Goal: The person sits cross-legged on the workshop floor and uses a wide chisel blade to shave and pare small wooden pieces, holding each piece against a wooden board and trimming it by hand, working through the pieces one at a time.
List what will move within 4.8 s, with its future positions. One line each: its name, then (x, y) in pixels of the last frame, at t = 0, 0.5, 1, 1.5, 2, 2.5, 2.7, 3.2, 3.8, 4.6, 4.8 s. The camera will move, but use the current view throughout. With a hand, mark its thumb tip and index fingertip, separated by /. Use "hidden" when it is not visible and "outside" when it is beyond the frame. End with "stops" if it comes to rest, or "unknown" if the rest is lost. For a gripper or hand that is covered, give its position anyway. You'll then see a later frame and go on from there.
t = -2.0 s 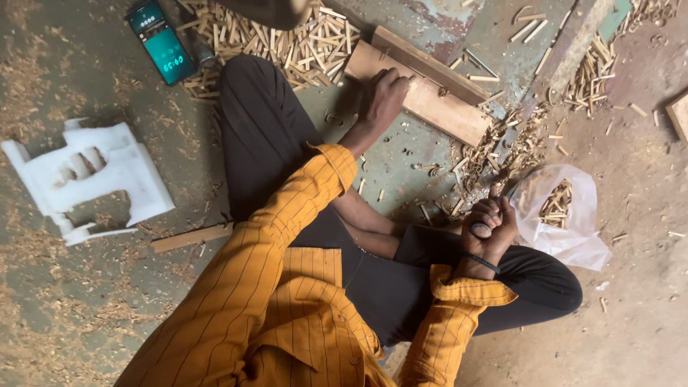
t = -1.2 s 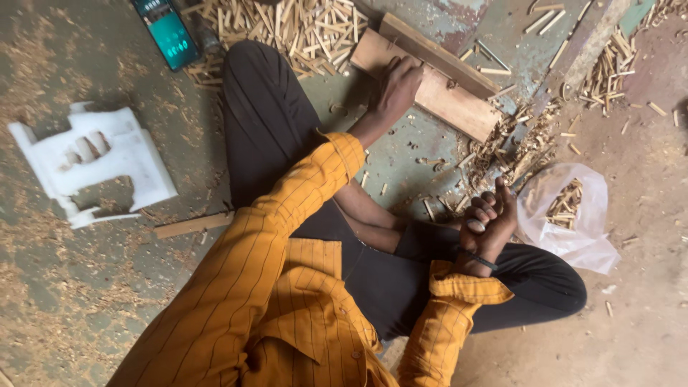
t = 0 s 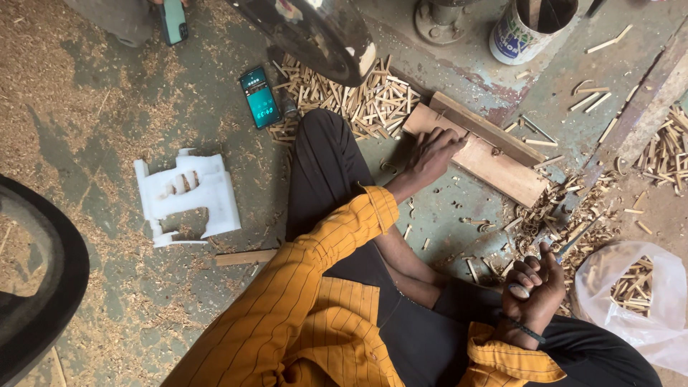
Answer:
wide chisel with blue and wood handle: (563, 247) (562, 248) (563, 230) (499, 208) (478, 206) (456, 192) (463, 176) (477, 197) (484, 219) stops
left hand: (453, 150)/(468, 140) (453, 151)/(469, 138) (446, 169)/(458, 154) (452, 173)/(464, 153) (455, 180)/(454, 161) (456, 195)/(457, 213) (462, 176)/(459, 196) (460, 162)/(461, 165) (460, 160)/(469, 151) (466, 163)/(471, 157) (468, 165)/(471, 156)
right hand: (554, 254)/(545, 246) (553, 256)/(544, 245) (526, 254)/(530, 250) (473, 238)/(484, 229) (458, 237)/(491, 216) (436, 225)/(462, 206) (435, 209)/(465, 194) (452, 228)/(465, 215) (458, 241)/(469, 231) stops

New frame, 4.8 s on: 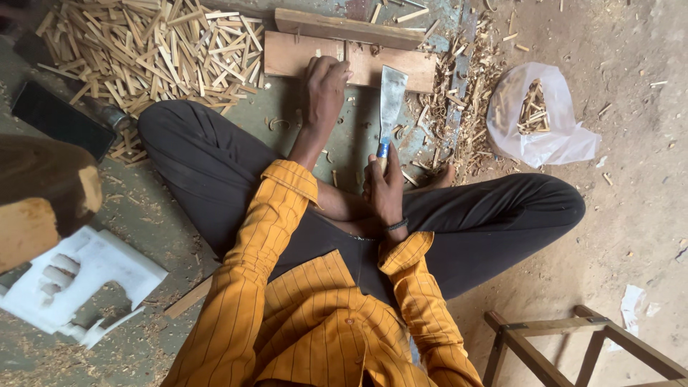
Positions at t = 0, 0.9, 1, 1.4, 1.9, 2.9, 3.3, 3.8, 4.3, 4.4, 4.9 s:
wide chisel with blue and wood handle: (388, 120) (357, 97) (356, 86) (370, 104) (511, 120) (507, 126) (505, 123) (507, 124) (505, 122) (505, 122) (511, 124)
small wooden stick: (345, 53) (344, 58) (344, 59) (343, 61) (327, 52) hidden hidden hidden hidden hidden hidden
left hand: (349, 73)/(347, 63) (354, 102)/(361, 119) (353, 95)/(359, 114) (343, 80)/(339, 90) (321, 63)/(314, 64) (332, 72)/(340, 61) (330, 71)/(338, 56) (332, 71)/(333, 65) (335, 73)/(329, 56) (336, 73)/(330, 52) (337, 78)/(335, 55)
right hand: (372, 158)/(386, 137) (345, 146)/(366, 113) (343, 142)/(364, 111) (364, 145)/(370, 123) (487, 146)/(484, 144) (486, 146)/(483, 154) (487, 137)/(480, 143) (487, 141)/(485, 129) (486, 139)/(483, 129) (487, 141)/(484, 132) (490, 146)/(485, 141)

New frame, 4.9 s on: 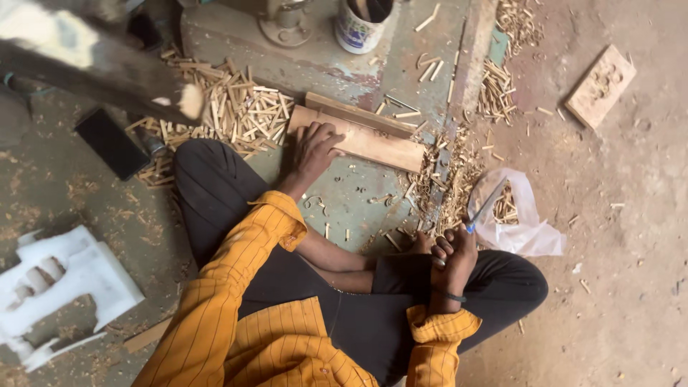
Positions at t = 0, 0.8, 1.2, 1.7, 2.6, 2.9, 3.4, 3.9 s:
wide chisel with blue and wood handle: (483, 211) (479, 206) (480, 207) (503, 202) (447, 219) (443, 216) (488, 206) (478, 215)
small wooden stick: hidden hidden hidden hidden hidden hidden (275, 135) (280, 148)
left hand: (342, 154)/(344, 137) (241, 109)/(208, 85) (374, 354)/(409, 341) (448, 234)/(477, 221) unknown
right hand: (465, 226)/(462, 222) (430, 225)/(440, 208) (438, 223)/(441, 209) (446, 230)/(447, 215) (429, 240)/(420, 227) (426, 241)/(419, 224) (449, 217)/(447, 215) (434, 227)/(435, 231)

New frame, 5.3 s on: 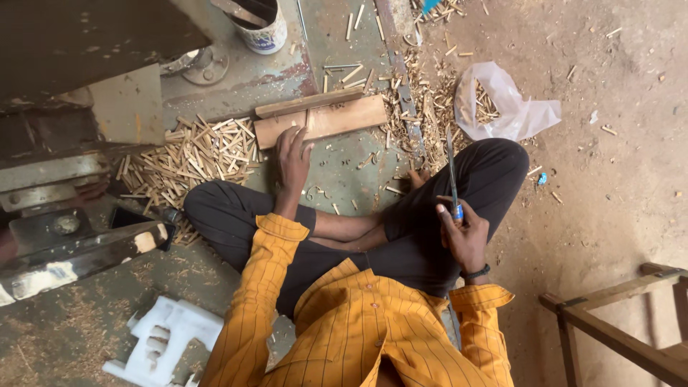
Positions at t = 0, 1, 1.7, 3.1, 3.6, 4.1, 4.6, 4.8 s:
wide chisel with blue and wood handle: (454, 185) (437, 152) (387, 155) (380, 151) (349, 163) (353, 159) (362, 155) (363, 155)
left hand: (314, 142)/(307, 124) (321, 132)/(312, 114) (317, 133)/(309, 110) (317, 126)/(317, 114) (305, 129)/(300, 113) (307, 129)/(309, 114) (315, 122)/(311, 116) (309, 117)/(307, 108)
right hand: (440, 205)/(438, 199) (419, 189)/(421, 183) (378, 182)/(383, 181) (382, 176)/(375, 176) (360, 197)/(358, 178) (360, 189)/(356, 174) (356, 196)/(361, 174) (357, 194)/(361, 172)

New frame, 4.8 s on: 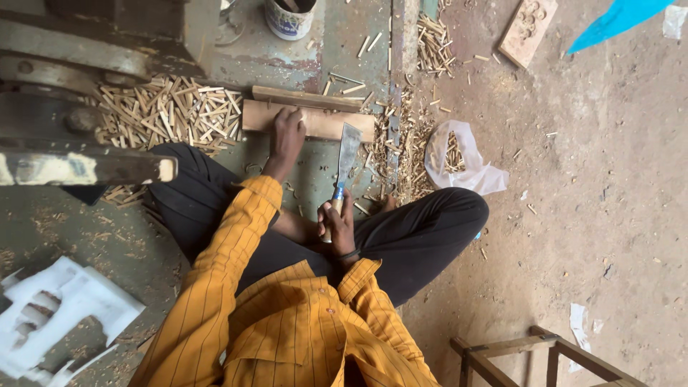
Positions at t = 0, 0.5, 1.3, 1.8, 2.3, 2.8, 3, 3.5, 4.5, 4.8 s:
wide chisel with blue and wood handle: (344, 169) (336, 168) (302, 165) (301, 151) (298, 149) (302, 145) (333, 165) (354, 173) (363, 171) (365, 172)
left hand: (302, 116)/(303, 107) (298, 112)/(296, 112) (284, 142)/(284, 125) (301, 135)/(290, 110) (287, 147)/(297, 123) (278, 145)/(287, 112) (286, 134)/(287, 111) (270, 101)/(264, 100) (291, 145)/(294, 130) (292, 139)/(294, 119)
right hand: (328, 204)/(337, 185) (327, 203)/(335, 182) (297, 191)/(313, 165) (294, 182)/(309, 158) (291, 174)/(307, 147) (297, 166)/(307, 146) (331, 193)/(326, 185) (347, 201)/(347, 186) (342, 196)/(339, 198) (342, 197)/(340, 198)

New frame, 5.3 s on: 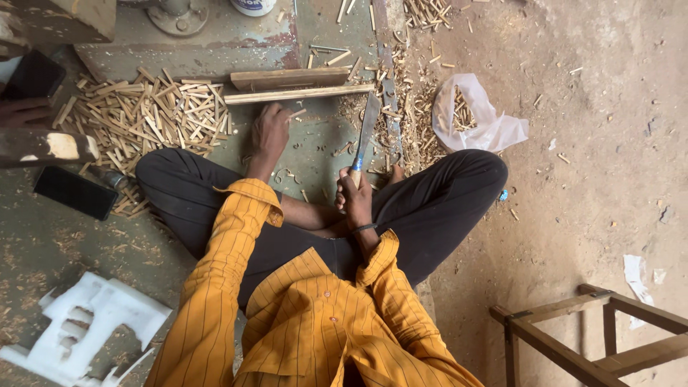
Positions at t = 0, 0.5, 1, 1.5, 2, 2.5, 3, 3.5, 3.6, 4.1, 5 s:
wide chisel with blue and wood handle: (364, 140) (365, 142) (366, 143) (367, 141) (365, 144) (367, 141) (366, 142) (372, 145) (373, 146) (376, 154) (343, 155)
left hand: (290, 116)/(293, 109) (287, 118)/(287, 109) (278, 119)/(282, 106) (285, 124)/(281, 104) (294, 118)/(280, 96) (291, 115)/(283, 97) (293, 121)/(286, 96) (282, 118)/(284, 99) (284, 117)/(286, 103) (336, 34)/(337, 28) (282, 115)/(280, 101)
right hand: (343, 172)/(342, 174) (344, 173)/(343, 175) (346, 173)/(345, 175) (347, 173)/(346, 174) (347, 175)/(346, 175) (349, 174)/(348, 175) (349, 175)/(348, 176) (352, 178)/(351, 178) (351, 178)/(349, 178) (353, 184)/(353, 185) (334, 198)/(333, 196)

